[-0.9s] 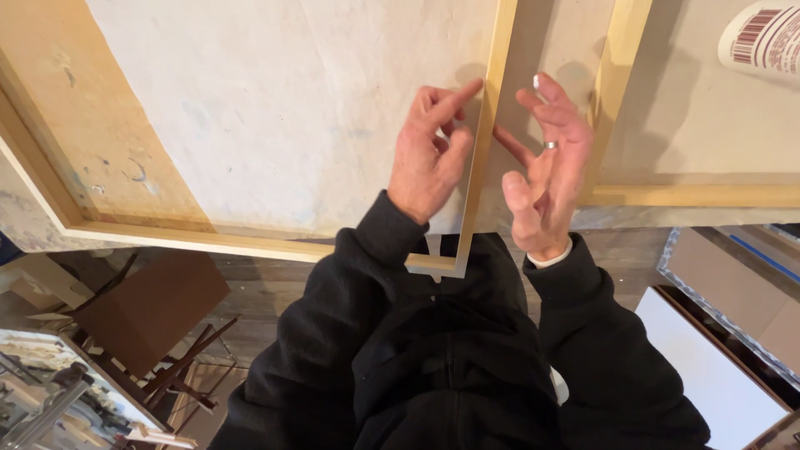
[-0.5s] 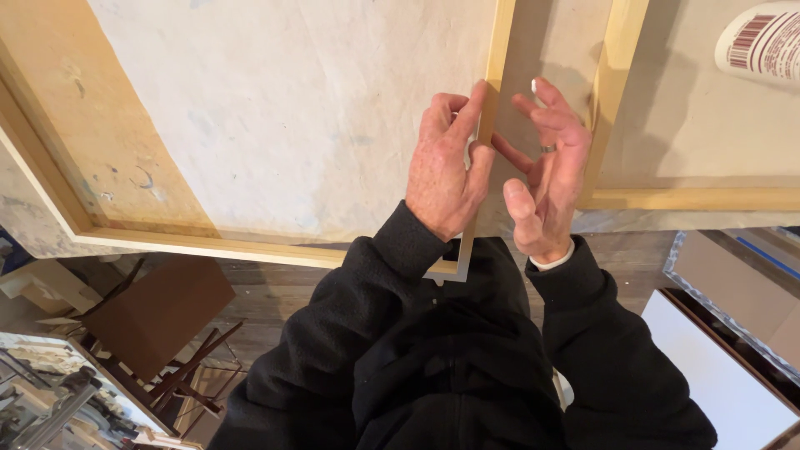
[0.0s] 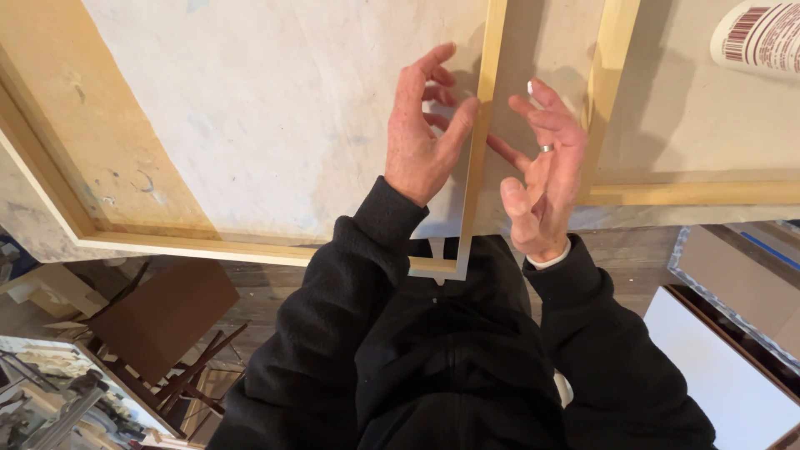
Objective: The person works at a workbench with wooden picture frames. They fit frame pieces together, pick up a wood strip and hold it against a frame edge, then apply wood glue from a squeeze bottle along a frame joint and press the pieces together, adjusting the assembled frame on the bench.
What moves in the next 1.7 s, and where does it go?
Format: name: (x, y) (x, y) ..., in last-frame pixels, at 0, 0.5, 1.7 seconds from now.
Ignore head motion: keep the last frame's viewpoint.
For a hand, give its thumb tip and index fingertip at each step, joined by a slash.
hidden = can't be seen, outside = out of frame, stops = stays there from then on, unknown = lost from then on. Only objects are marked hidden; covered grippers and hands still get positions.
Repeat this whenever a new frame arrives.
large light wooden picture frame: (256, 85) (256, 85) (294, 106)
left hand: (470, 108)/(451, 45) (479, 34)/(439, 12) (341, 240)/(362, 222)
right hand: (500, 181)/(532, 113) (504, 189)/(538, 117) (561, 247)/(545, 222)

